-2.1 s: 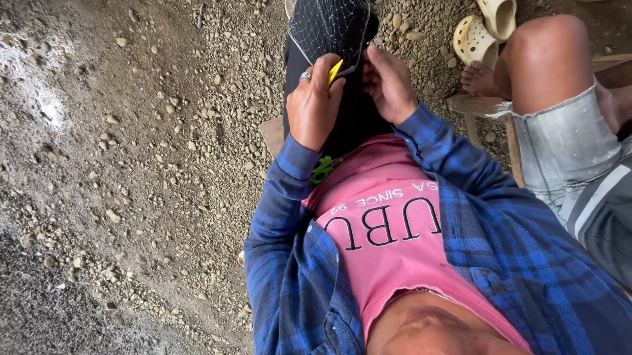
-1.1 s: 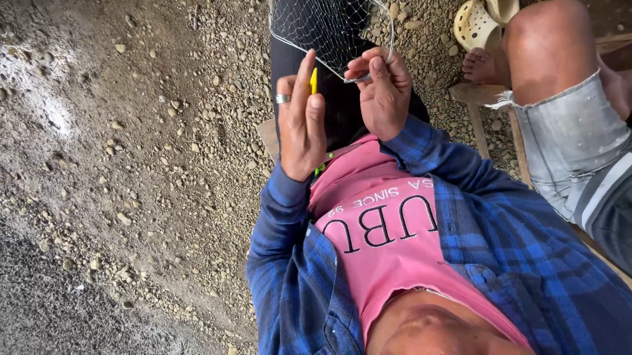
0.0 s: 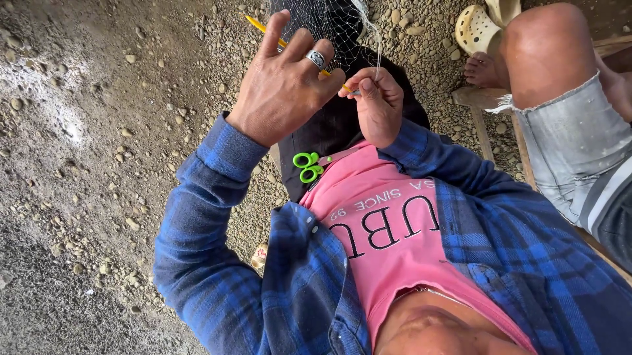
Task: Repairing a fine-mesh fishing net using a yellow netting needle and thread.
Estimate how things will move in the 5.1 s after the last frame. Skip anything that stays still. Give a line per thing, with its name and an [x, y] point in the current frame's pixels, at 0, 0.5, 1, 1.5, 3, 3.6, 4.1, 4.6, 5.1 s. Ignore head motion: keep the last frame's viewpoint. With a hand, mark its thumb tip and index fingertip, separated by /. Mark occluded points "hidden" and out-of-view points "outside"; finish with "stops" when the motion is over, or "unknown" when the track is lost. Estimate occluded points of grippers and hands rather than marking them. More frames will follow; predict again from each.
yellow netting needle: [299, 54] [305, 64] [405, 144] [413, 138] [297, 99] [290, 143] [260, 122] [372, 203] [412, 187]
fine-mesh fishing net: [331, 26] [319, 32] [322, 40] [321, 43] [321, 49] [321, 61] [319, 62] [312, 54] [316, 54]
left hand: [329, 62]/[318, 82] [360, 101]/[356, 108] [429, 156]/[442, 148] [432, 146]/[445, 128] [289, 119]/[286, 102] [283, 157]/[288, 136] [249, 143]/[253, 135] [352, 203]/[367, 188] [388, 181]/[381, 183]
right hand: [364, 81]/[354, 83] [359, 88]/[357, 92] [360, 79]/[348, 77] [350, 86]/[347, 80] [360, 74]/[363, 78] [350, 75]/[353, 73] [350, 76]/[352, 76] [343, 88]/[344, 87] [347, 94]/[344, 95]

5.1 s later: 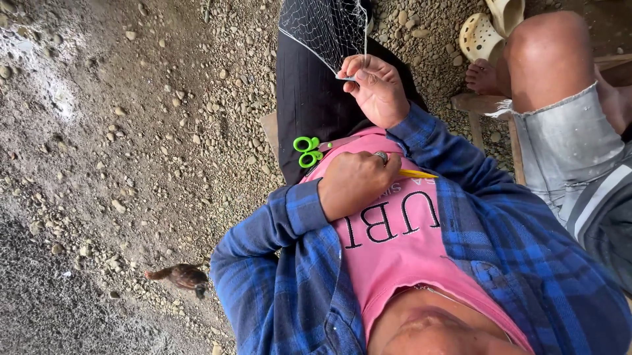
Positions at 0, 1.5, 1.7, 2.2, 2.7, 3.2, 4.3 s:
yellow netting needle: [413, 175] [329, 92] [332, 89] [359, 63] [358, 39] [348, 25] [343, 64]
fine-mesh fishing net: [329, 30] [328, 31] [327, 27] [328, 17] [322, 11] [323, 5] [325, 17]
left hand: [389, 167]/[382, 168] [301, 110]/[319, 93] [312, 110]/[325, 91] [333, 88]/[348, 70] [343, 68]/[350, 41] [339, 54]/[348, 35] [314, 85]/[318, 74]
right hand: [356, 74]/[353, 75] [358, 78]/[359, 81] [351, 81]/[349, 79] [343, 78]/[344, 74] [339, 75]/[343, 91] [340, 72]/[338, 71] [338, 71]/[338, 60]

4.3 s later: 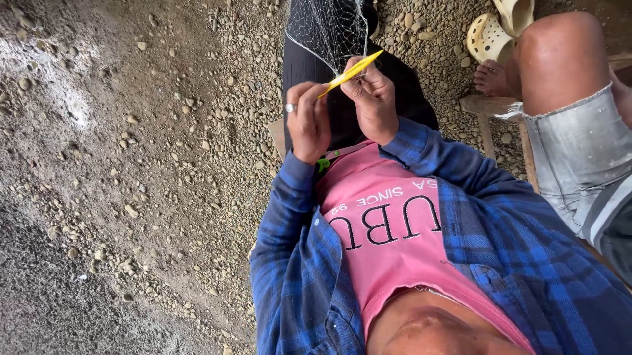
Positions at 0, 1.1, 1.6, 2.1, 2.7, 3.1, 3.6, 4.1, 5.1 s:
yellow netting needle: [349, 75] [334, 79] [353, 73] [349, 45] [346, 63] [327, 91] [334, 78] [345, 52] [337, 60]
fine-mesh fishing net: [330, 30] [330, 29] [328, 30] [326, 29] [356, 19] [355, 6] [348, 23] [342, 40] [341, 10]
left hand: [320, 96]/[324, 86] [307, 106]/[313, 96] [321, 78]/[330, 75] [325, 87]/[322, 68] [341, 17]/[341, 9] [361, 26]/outside [352, 14]/outside [335, 14]/[356, 6] [339, 30]/[329, 44]
right hand: [344, 82]/[344, 71] [347, 75]/[346, 74] [343, 75]/[341, 78] [343, 77]/[344, 79] [339, 86]/[339, 88] [336, 82]/[339, 86] [340, 73]/[341, 74] [340, 72]/[341, 74] [334, 76]/[338, 78]

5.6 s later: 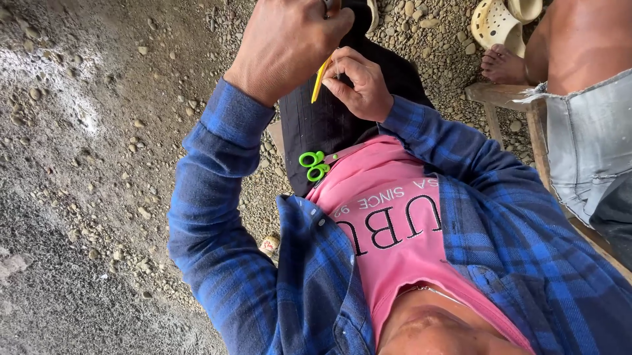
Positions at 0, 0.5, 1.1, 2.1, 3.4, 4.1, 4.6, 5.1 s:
yellow netting needle: [322, 75] [320, 76] [321, 85] [300, 162] [265, 207] [269, 203] [370, 182] [400, 167]
fine-mesh fishing net: hidden hidden [328, 11] [312, 31] [311, 49] [314, 42] [319, 45] [324, 42]
left hand: [332, 23]/[327, 26] [314, 25]/[313, 33] [339, 72]/[330, 71] [313, 167]/[311, 143] [312, 197]/[317, 187] [335, 203]/[343, 184] [408, 191]/[415, 173] [426, 175]/[440, 145]
right hand: [324, 77]/[328, 78] [323, 77]/[327, 81] [322, 92]/[322, 91] [332, 81]/[333, 77] [335, 97]/[334, 100] [359, 68]/[362, 64] [357, 79]/[372, 70] [357, 70]/[366, 65]

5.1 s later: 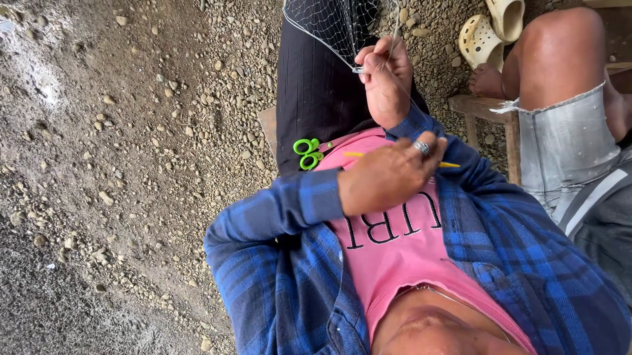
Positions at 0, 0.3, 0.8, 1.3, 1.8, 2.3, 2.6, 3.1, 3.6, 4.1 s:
yellow netting needle: [403, 160] [303, 36] [307, 45] [399, 199] [363, 151] [378, 152] [387, 153] [404, 154] [431, 157] [340, 63]
left hand: [428, 168]/[444, 140] [331, 34]/[341, 34] [332, 47]/[345, 46] [382, 197]/[405, 193] [344, 164]/[359, 142] [358, 155]/[361, 146] [362, 155]/[364, 149] [386, 163]/[400, 142] [410, 168]/[426, 144] [309, 73]/[327, 56]
right hand: [369, 57]/[379, 53] [371, 56]/[380, 53] [365, 63]/[373, 61] [366, 61]/[372, 59] [367, 72]/[368, 56] [362, 75]/[367, 61] [357, 77]/[365, 63] [359, 67]/[372, 51] [362, 62]/[373, 57] [375, 50]/[378, 52]

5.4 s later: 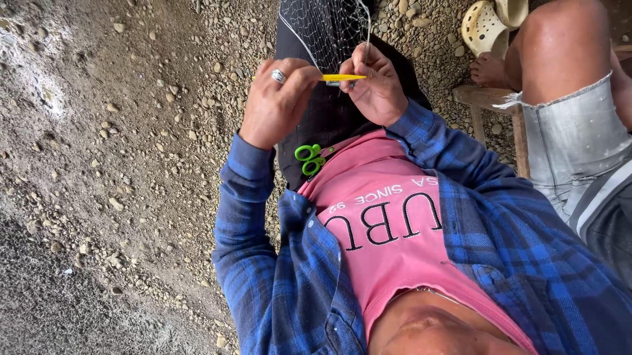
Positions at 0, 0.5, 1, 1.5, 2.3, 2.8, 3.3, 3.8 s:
yellow netting needle: [336, 78] [360, 102] [341, 94] [386, 113] [604, 177] [433, 118] [226, 46] [89, 144]
left hand: [311, 76]/[317, 74] [375, 115]/[382, 105] [339, 107]/[321, 73] [402, 121]/[394, 123] [538, 164]/[580, 132] unknown
right hand: [359, 66]/[359, 65] [346, 76]/[350, 71] [348, 69]/[351, 65] [346, 75]/[350, 69] [348, 64]/[358, 54] [342, 67]/[353, 56] [341, 68]/[347, 47] [366, 48]/[367, 47]

